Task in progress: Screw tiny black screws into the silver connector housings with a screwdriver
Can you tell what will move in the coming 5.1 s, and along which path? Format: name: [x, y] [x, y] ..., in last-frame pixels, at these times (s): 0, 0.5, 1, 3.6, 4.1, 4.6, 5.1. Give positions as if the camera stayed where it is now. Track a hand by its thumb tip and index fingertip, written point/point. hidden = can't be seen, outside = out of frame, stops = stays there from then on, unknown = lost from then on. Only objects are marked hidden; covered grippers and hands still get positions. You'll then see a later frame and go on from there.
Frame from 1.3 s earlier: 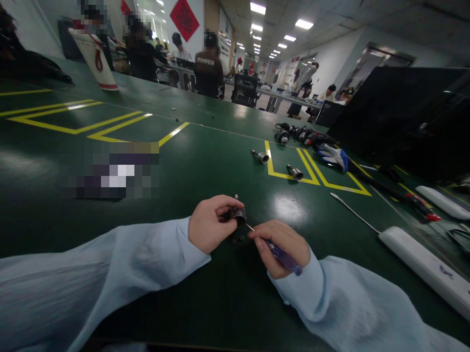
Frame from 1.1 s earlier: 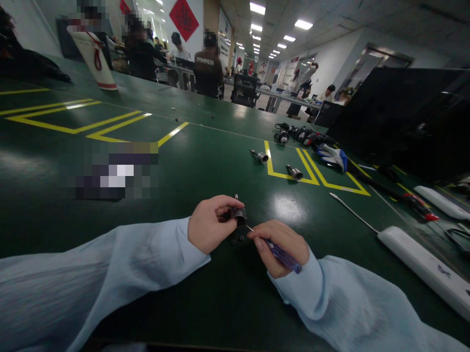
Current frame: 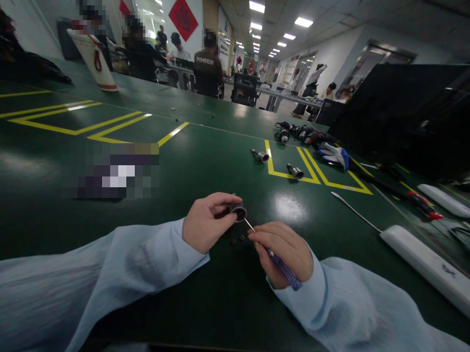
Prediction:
purple-handled screwdriver: [272, 254] [270, 257] [269, 257] [275, 228] [280, 225] [282, 223] [285, 214]
tiny black screw: [242, 238] [242, 238] [242, 238] [242, 238] [246, 236] [245, 235] [250, 212]
right hand: [260, 245]/[248, 242] [257, 248]/[246, 244] [256, 249]/[244, 244] [271, 214]/[264, 227] [278, 221]/[276, 227] [281, 219]/[279, 225] [281, 211]/[278, 217]

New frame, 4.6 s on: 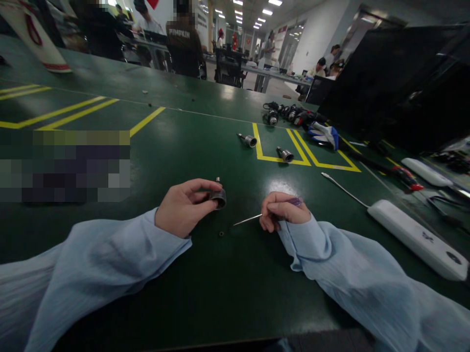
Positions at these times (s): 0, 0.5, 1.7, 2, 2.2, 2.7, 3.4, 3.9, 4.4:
purple-handled screwdriver: [269, 212] [271, 202] [267, 187] [269, 197] [268, 201] [249, 228] [239, 240] [243, 237] [244, 237]
tiny black screw: [232, 227] [236, 202] [249, 209] [248, 210] [242, 204] hidden hidden hidden hidden
right hand: [268, 208]/[265, 214] [267, 199]/[265, 205] [255, 182]/[263, 194] [252, 193]/[266, 208] [253, 196]/[262, 213] [236, 233]/[236, 241] [223, 240]/[231, 245] [226, 238]/[232, 245] [226, 236]/[230, 242]

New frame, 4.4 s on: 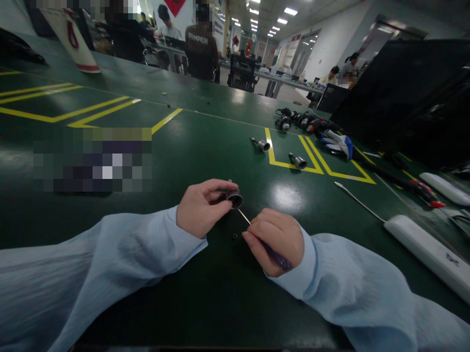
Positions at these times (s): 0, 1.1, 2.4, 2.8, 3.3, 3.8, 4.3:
purple-handled screwdriver: [263, 241] [262, 239] [278, 229] [273, 225] [275, 225] [268, 234] [267, 236]
right hand: [246, 238]/[248, 244] [246, 236]/[248, 243] [259, 210]/[271, 242] [266, 201]/[274, 234] [259, 219]/[257, 234] [249, 230]/[250, 241] [248, 230]/[250, 240]

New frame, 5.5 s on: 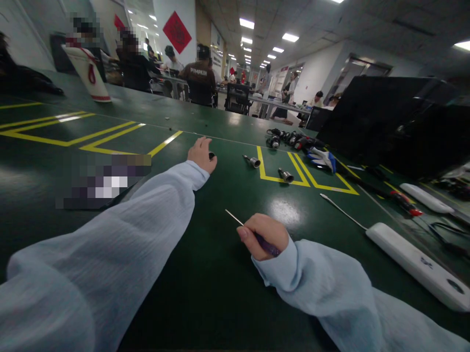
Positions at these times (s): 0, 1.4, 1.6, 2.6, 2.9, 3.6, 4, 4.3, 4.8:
purple-handled screwdriver: [254, 235] [283, 208] [269, 223] [287, 235] [284, 236] [274, 243] [267, 253] [265, 256] [263, 265]
silver connector housing: [253, 161] [249, 218] [242, 220] [234, 201] [230, 207] [232, 212] [232, 216] [233, 219] [234, 222]
tiny black screw: hidden hidden hidden [249, 237] [248, 236] [233, 219] hidden hidden hidden
left hand: [215, 157]/[211, 140] [251, 227]/[254, 214] [244, 237]/[250, 223] [218, 221]/[241, 222] [229, 216]/[240, 203] [234, 223]/[239, 201] [237, 222]/[239, 208] [238, 221]/[242, 210] [234, 223]/[247, 212]
right hand: [240, 232]/[242, 241] [273, 212]/[270, 208] [263, 232]/[258, 221] [276, 221]/[273, 243] [273, 223]/[271, 246] [267, 243]/[259, 250] [253, 255]/[246, 255] [251, 258]/[243, 258] [246, 262]/[241, 263]

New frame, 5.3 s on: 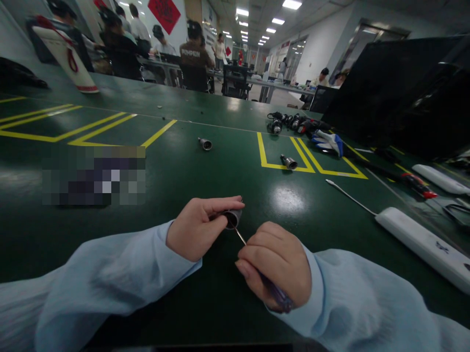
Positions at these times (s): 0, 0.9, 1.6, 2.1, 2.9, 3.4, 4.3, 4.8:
purple-handled screwdriver: [261, 269] [267, 271] [264, 219] [272, 221] [264, 250] [252, 267] [267, 243] [269, 246]
silver connector housing: [231, 218] [231, 220] [216, 198] [220, 202] [226, 210] stops
tiny black screw: [229, 217] [229, 217] [229, 217] [241, 233] hidden hidden hidden hidden
left hand: [230, 217]/[247, 207] [233, 220]/[249, 210] [224, 198]/[228, 187] [226, 203]/[228, 188] [232, 214]/[235, 195] [232, 215]/[237, 202] stops
right hand: [239, 262]/[239, 265] [247, 265]/[244, 272] [252, 210]/[250, 227] [256, 209]/[263, 235] [249, 246]/[244, 253] [234, 262]/[240, 270] [252, 236]/[244, 246] [253, 239]/[243, 248]

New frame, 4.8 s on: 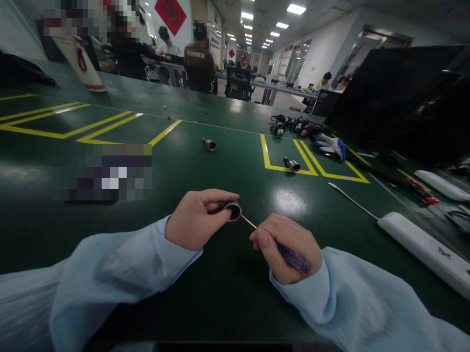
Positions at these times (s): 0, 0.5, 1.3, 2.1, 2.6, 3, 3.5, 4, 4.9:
purple-handled screwdriver: [275, 243] [266, 250] [272, 218] [274, 238] [273, 240] [265, 246] [262, 249] [259, 252] [270, 218]
silver connector housing: [232, 210] [231, 209] [230, 203] [233, 201] [235, 203] [233, 201] [229, 204] [232, 205] [230, 200]
left hand: [237, 214]/[240, 198] [236, 212]/[240, 197] [237, 209]/[238, 191] [238, 211]/[238, 190] [240, 216]/[240, 193] [240, 205]/[236, 190] [236, 205]/[234, 191] [239, 209]/[236, 195] [236, 207]/[234, 188]
right hand: [259, 236]/[249, 246] [254, 241]/[245, 249] [263, 209]/[253, 219] [262, 235]/[251, 241] [257, 239]/[248, 242] [253, 246]/[242, 243] [251, 249]/[242, 248] [249, 246]/[239, 250] [261, 215]/[249, 219]

